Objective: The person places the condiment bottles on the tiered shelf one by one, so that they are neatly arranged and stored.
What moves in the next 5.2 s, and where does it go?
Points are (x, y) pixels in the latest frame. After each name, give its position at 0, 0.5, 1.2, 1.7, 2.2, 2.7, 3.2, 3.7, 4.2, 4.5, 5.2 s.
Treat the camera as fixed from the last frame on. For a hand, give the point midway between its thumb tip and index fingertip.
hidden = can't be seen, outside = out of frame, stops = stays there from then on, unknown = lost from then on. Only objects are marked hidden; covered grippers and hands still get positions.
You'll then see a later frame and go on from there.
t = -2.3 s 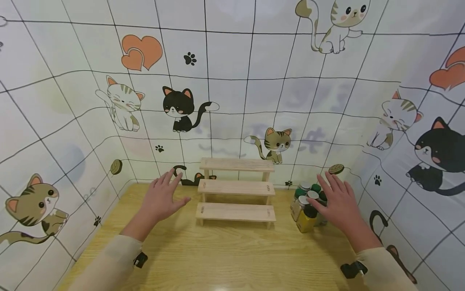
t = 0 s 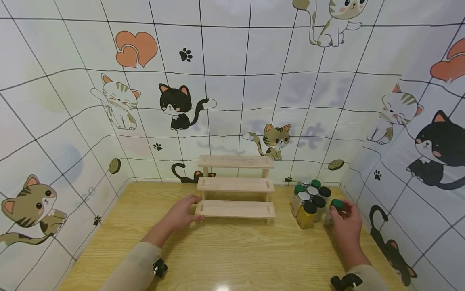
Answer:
small green-capped spice bottle: (333, 212) (334, 203) (310, 189) (287, 182) (265, 172) (243, 156) (223, 149) (215, 149) stops
right hand: (340, 204) (341, 196) (313, 179) (290, 172) (269, 163) (245, 149) (225, 142) (216, 142) (215, 142) (216, 142) (233, 155)

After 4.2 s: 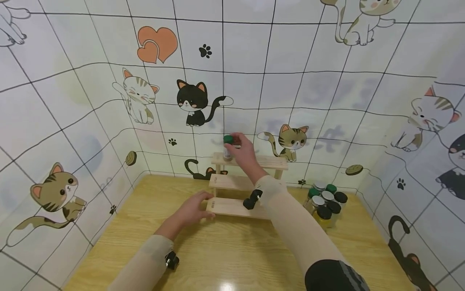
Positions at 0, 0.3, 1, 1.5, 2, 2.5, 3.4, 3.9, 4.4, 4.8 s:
right hand: (229, 140) (230, 140) (247, 154) (268, 176) (290, 193) (311, 204) (326, 212) (325, 215) (324, 218) (320, 217)

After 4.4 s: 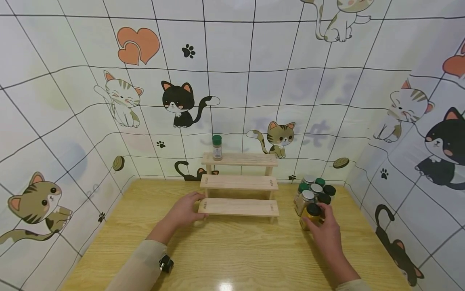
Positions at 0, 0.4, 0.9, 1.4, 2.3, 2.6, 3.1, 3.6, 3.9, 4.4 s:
black-capped yellow spice jar: (310, 217) (307, 217) (299, 201) (281, 182) (254, 157) (248, 151) (241, 148) stops
right hand: (315, 211) (310, 210) (301, 194) (283, 175) (255, 148) (247, 143) (240, 139) (239, 140) (239, 140) (248, 147)

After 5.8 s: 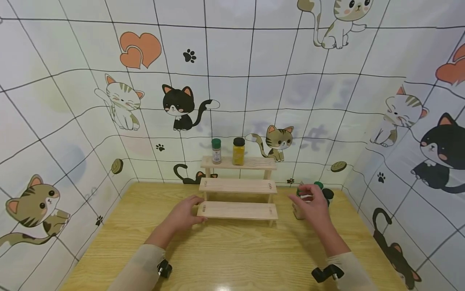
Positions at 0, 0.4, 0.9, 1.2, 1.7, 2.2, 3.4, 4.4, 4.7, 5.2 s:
black-capped grey-green spice jar: (320, 208) (320, 208) (320, 208) (320, 208) (319, 210) (321, 210) (313, 187) (280, 158) (272, 153) (264, 151)
right hand: (298, 192) (315, 198) (327, 203) (327, 203) (323, 205) (326, 206) (318, 181) (284, 152) (277, 146) (268, 144)

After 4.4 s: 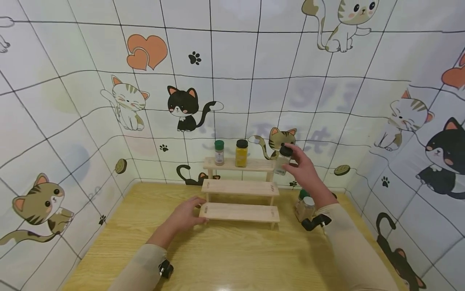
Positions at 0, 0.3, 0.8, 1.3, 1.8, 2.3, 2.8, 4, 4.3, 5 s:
black-capped grey-green spice jar: (283, 161) (275, 155) (267, 153) stops
right hand: (287, 154) (280, 149) (271, 146) (268, 148) (268, 148) (277, 151) (291, 164) (311, 196) (312, 202) (309, 208)

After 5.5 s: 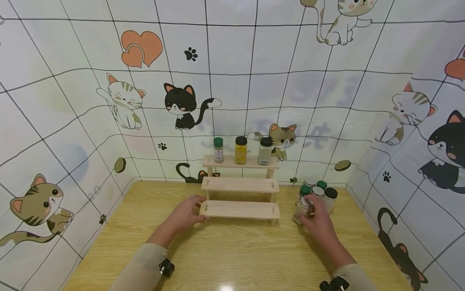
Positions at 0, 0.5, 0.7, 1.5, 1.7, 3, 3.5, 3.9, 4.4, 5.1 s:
silver-capped beige spice jar: (302, 210) (298, 202) (296, 196) (266, 180) (259, 179) (219, 175) stops
right hand: (305, 206) (301, 199) (299, 192) (268, 176) (260, 174) (220, 169) (218, 170) (219, 170) (220, 168) (252, 180)

